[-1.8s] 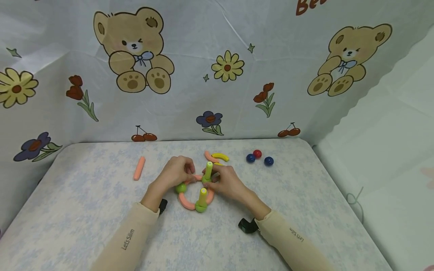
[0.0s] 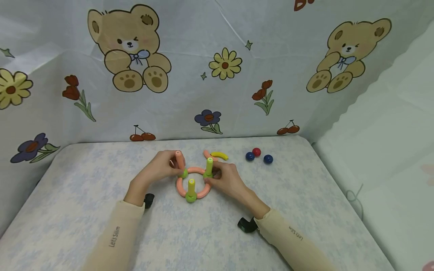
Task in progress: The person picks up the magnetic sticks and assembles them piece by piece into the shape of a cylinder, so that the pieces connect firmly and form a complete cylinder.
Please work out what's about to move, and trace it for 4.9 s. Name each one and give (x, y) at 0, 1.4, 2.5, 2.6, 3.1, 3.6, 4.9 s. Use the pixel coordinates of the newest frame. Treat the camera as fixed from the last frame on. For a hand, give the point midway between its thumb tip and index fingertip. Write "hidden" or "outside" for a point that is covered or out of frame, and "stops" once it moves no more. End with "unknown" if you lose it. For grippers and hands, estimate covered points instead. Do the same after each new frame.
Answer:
pink ring base with green balls and upright sticks: (194, 184) (194, 186) (199, 198) stops
straight pink magnetic stick: (180, 160) (184, 162) (204, 171) stops
blue magnetic ball: (268, 159) (267, 159) (230, 149) (223, 151) (205, 160) stops
left hand: (186, 171) (189, 176) (204, 182) (205, 183) stops
right hand: (207, 176) (268, 155) (233, 150) (224, 152) (207, 161) (216, 152) (260, 147)

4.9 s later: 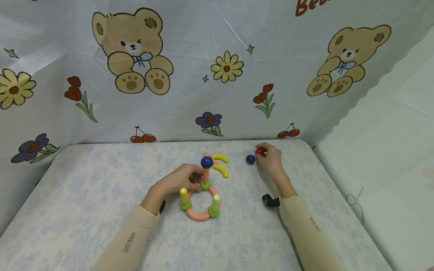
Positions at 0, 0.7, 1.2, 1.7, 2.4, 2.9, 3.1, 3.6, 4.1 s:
pink ring base with green balls and upright sticks: (200, 202) (195, 187) (194, 185) (194, 185) (194, 185) (196, 188) (197, 190) stops
straight pink magnetic stick: (206, 175) (192, 162) (190, 160) (190, 160) (189, 161) (193, 163) (194, 165) (195, 166) (198, 168)
blue magnetic ball: (207, 162) (190, 148) (188, 146) (188, 146) (188, 149) (192, 151) (194, 152) (194, 153) (198, 155)
red magnetic ball: (260, 151) (250, 144) (227, 148) (210, 165) (210, 164) (212, 169) (213, 172) (214, 172) (216, 176)
left hand: (206, 187) (194, 173) (192, 172) (192, 172) (195, 171) (198, 173) (200, 175) (201, 176) (203, 178)
right hand: (261, 150) (250, 143) (228, 149) (209, 166) (221, 160) (224, 169) (224, 172) (226, 166) (219, 163)

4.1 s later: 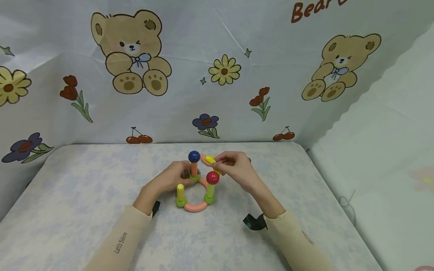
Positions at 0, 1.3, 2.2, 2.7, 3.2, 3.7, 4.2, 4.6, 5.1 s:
pink ring base with green balls and upright sticks: (195, 194) (198, 194) (192, 178) (191, 178) (191, 180) stops
straight pink magnetic stick: (194, 169) (195, 171) (180, 160) (176, 165) (176, 169) stops
blue magnetic ball: (194, 157) (195, 158) (180, 148) (176, 153) (175, 156) stops
red magnetic ball: (212, 178) (218, 177) (209, 147) (203, 144) stops
blue magnetic ball: (247, 161) (247, 161) (247, 161) (245, 160) (245, 159) (223, 152) (201, 171) stops
curved yellow magnetic stick: (215, 164) (210, 163) (194, 143) (188, 144) stops
left hand: (199, 179) (200, 181) (185, 170) (181, 175) (181, 178) stops
right hand: (215, 164) (213, 160) (214, 160) (242, 156) (244, 160) (224, 153) (201, 172) (208, 162) (219, 160)

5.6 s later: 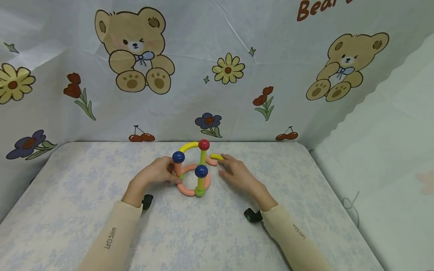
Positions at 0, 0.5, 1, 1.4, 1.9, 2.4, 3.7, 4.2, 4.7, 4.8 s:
straight pink magnetic stick: (178, 169) (179, 169) (178, 170) (179, 170) (183, 172) (186, 173) (184, 179) (183, 187) (188, 188) (188, 189)
blue magnetic ball: (178, 157) (178, 157) (178, 157) (179, 158) (184, 160) (186, 161) (185, 167) (184, 175) (189, 175) (191, 176)
red magnetic ball: (204, 145) (204, 144) (204, 144) (204, 145) (209, 146) (211, 148) (201, 146) (190, 149) (186, 149) (186, 149)
blue magnetic ball: (201, 171) (201, 171) (201, 171) (202, 172) (208, 173) (210, 173) (213, 169) (211, 168) (213, 161) (213, 161)
curved yellow magnetic stick: (189, 145) (188, 146) (189, 146) (190, 146) (194, 148) (196, 149) (187, 152) (179, 159) (180, 162) (179, 163)
curved yellow magnetic stick: (218, 157) (228, 165) (231, 172) (223, 167) (221, 161) (220, 160) (214, 154) (205, 153) (201, 150) (202, 150)
left hand: (182, 179) (182, 179) (185, 180) (186, 183) (191, 182) (194, 183) (183, 178) (191, 171) stops
right hand: (221, 167) (234, 169) (232, 170) (224, 164) (220, 159) (219, 157) (207, 186) (206, 185) (210, 182) (212, 178)

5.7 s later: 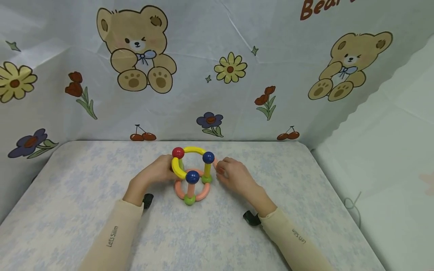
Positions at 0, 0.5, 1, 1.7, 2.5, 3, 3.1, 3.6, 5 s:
pink ring base with green balls and upright sticks: (193, 187) (191, 184) (190, 179) (196, 178) (196, 178) (197, 178) (197, 178) (197, 178) (200, 171)
straight pink magnetic stick: (191, 191) (189, 187) (188, 181) (200, 179) (200, 178) (200, 178) (201, 178) (201, 179) (213, 167)
blue magnetic ball: (193, 177) (190, 173) (188, 168) (202, 166) (201, 164) (202, 164) (202, 164) (202, 164) (215, 155)
blue magnetic ball: (208, 157) (206, 155) (205, 150) (210, 146) (208, 145) (209, 144) (208, 144) (208, 143) (202, 135)
curved yellow magnetic stick: (177, 169) (175, 165) (174, 160) (185, 163) (184, 162) (185, 161) (185, 162) (185, 161) (198, 162)
curved yellow magnetic stick: (194, 149) (193, 147) (191, 142) (195, 141) (193, 141) (194, 140) (194, 141) (193, 140) (190, 139)
curved pink magnetic stick: (216, 163) (219, 170) (221, 167) (220, 157) (216, 157) (216, 156) (216, 156) (215, 153) (215, 141)
left hand: (182, 175) (182, 173) (183, 169) (187, 170) (187, 170) (187, 170) (187, 170) (187, 169) (191, 170)
right hand: (220, 175) (224, 173) (222, 165) (222, 156) (214, 160) (212, 164) (212, 163) (211, 160) (212, 175)

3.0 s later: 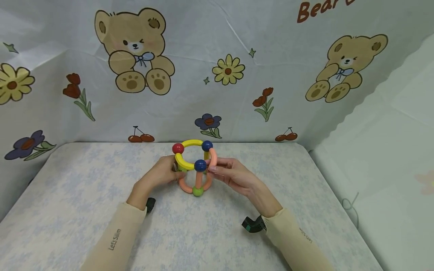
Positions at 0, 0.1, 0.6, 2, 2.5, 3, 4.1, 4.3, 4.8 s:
pink ring base with green balls and upright sticks: (195, 179) (195, 179) (195, 179) (198, 172) stops
straight pink magnetic stick: (199, 180) (199, 180) (199, 180) (211, 169) (214, 170) (215, 169) (217, 168) stops
blue magnetic ball: (200, 166) (200, 165) (200, 166) (213, 157) (216, 159) stops
red magnetic ball: (178, 148) (178, 149) (178, 148) (182, 153) (185, 156) stops
blue magnetic ball: (207, 145) (207, 145) (206, 144) (201, 136) stops
curved yellow magnetic stick: (183, 163) (183, 163) (183, 163) (197, 163) (199, 165) (202, 166) stops
curved pink magnetic stick: (214, 158) (214, 158) (213, 155) (213, 142) (216, 144) (215, 144) (216, 144) (216, 143) (212, 142)
left hand: (186, 172) (185, 172) (185, 171) (189, 171) (191, 172) (188, 171) (190, 145) stops
right hand: (210, 166) (210, 165) (209, 161) (211, 177) (213, 177) (212, 161) (215, 156) (215, 156) (216, 152)

